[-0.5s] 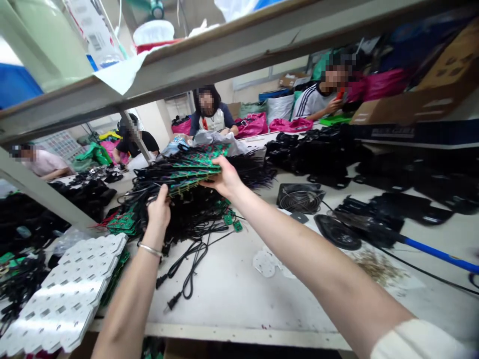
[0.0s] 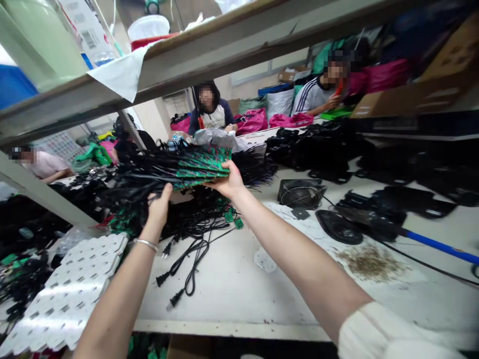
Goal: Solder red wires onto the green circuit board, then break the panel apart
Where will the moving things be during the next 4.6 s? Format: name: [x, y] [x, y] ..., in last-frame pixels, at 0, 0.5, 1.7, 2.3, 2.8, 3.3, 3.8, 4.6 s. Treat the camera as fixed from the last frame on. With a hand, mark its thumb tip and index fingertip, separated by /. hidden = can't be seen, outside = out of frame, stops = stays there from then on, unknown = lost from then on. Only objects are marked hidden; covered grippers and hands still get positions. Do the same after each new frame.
stack of green circuit board panels with black cables: [187, 170] [221, 204] stops
green circuit board panel with black cables and red wires: hidden hidden [231, 191] [233, 196] [231, 197] [234, 195] [235, 203] [185, 154]
right hand: [221, 164]/[217, 162] [248, 191]/[248, 194] [244, 184]/[245, 183] [253, 191]/[255, 192] [248, 199]/[248, 199] [250, 189]/[252, 190] [248, 194]/[257, 195] [188, 135]/[190, 127]

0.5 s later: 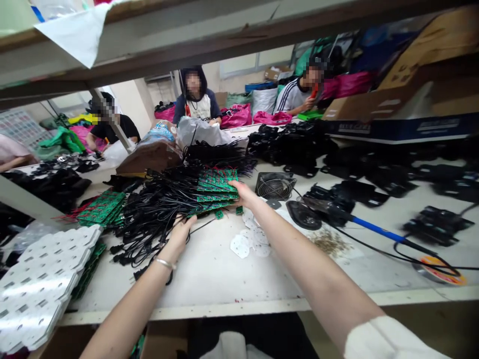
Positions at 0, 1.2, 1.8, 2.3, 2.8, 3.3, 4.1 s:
green circuit board panel with black cables and red wires: hidden [211, 182] [213, 187] [211, 188] [213, 186] [214, 193] [162, 140]
right hand: [226, 182]/[227, 184] [223, 175]/[224, 173] [231, 182]/[234, 183] [227, 190]/[227, 190] [228, 180]/[231, 181] [227, 185]/[235, 186] [165, 120]/[167, 110]

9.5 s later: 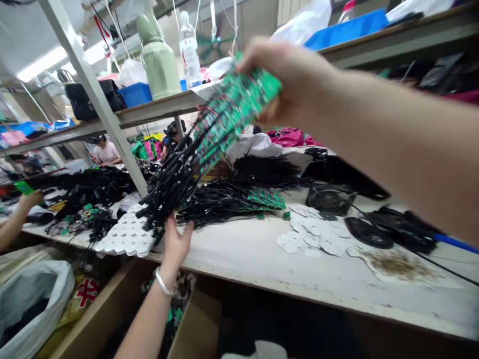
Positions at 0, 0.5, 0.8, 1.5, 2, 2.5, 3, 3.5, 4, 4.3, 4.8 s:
green circuit board panel with black cables and red wires: [228, 122] [268, 259] [270, 261] [272, 261] [273, 260] [270, 258] [275, 251] [276, 266] [279, 265] [279, 270] [274, 253]
left hand: [190, 221]/[177, 209] [196, 270]/[193, 267] [218, 241]/[209, 244] [265, 250]/[261, 240] [264, 250]/[257, 242] [260, 252]/[254, 245] [262, 260]/[266, 254] [262, 264]/[254, 250] [264, 262]/[258, 252] [263, 263]/[255, 254] [262, 252]/[257, 238]
right hand: [232, 77]/[235, 75] [300, 261]/[299, 262] [293, 250]/[292, 240] [282, 255]/[276, 247] [279, 253]/[275, 245] [291, 244]/[293, 228] [291, 261]/[278, 244] [287, 263]/[280, 249] [285, 262]/[289, 260] [286, 265]/[291, 262] [290, 258]/[296, 232]

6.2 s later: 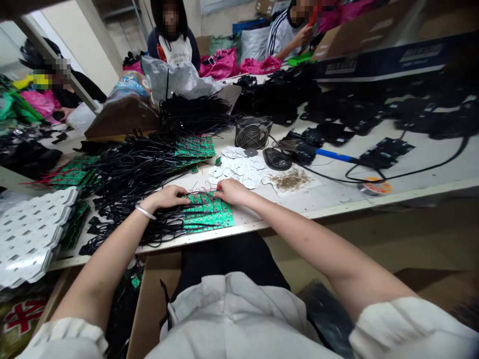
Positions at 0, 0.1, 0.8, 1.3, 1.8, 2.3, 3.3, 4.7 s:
left hand: [193, 201]/[187, 201] [192, 201]/[185, 203] [191, 199]/[185, 202] [190, 200]/[190, 197] [188, 197]/[188, 196] [192, 189]/[192, 179] [193, 210]/[186, 205] [191, 212]/[188, 206]
right hand: [212, 195]/[218, 194] [211, 193]/[218, 193] [202, 191]/[204, 189] [197, 195]/[196, 197] [195, 195]/[199, 195] [210, 190]/[207, 186] [230, 195]/[234, 202] [203, 208]/[209, 204]

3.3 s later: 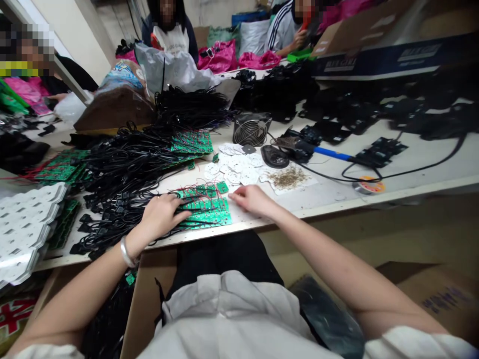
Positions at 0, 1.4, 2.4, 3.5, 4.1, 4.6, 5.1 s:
left hand: [190, 208]/[182, 202] [188, 209]/[185, 203] [185, 207]/[185, 202] [194, 226]/[191, 213] [181, 224]/[187, 222] [182, 222]/[186, 221] [183, 220]/[188, 219]
right hand: [227, 192]/[232, 199] [200, 206]/[206, 201] [190, 202]/[196, 195] [221, 214]/[228, 213] [214, 219]/[209, 214] [211, 215]/[216, 213] [211, 218]/[214, 216]

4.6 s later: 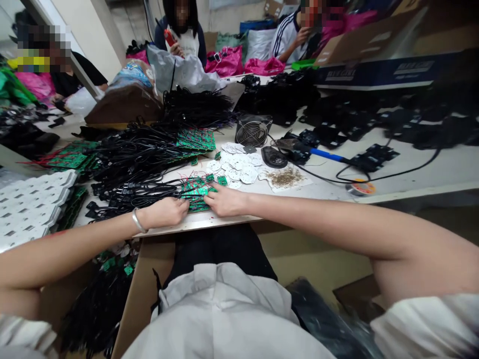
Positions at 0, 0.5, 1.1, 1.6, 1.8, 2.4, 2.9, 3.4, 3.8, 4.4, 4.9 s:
green circuit board panel with black cables and red wires: hidden hidden hidden hidden hidden [190, 138] [190, 138] [175, 106] [73, 34] [114, 80] [195, 182]
right hand: [210, 206]/[215, 206] [211, 210]/[213, 209] [202, 209]/[204, 207] [200, 212]/[199, 205] [198, 215]/[197, 207] [203, 218]/[198, 201] [208, 131]/[210, 135] [178, 89]/[179, 88] outside [134, 67]/[121, 64] [219, 176]/[219, 171]

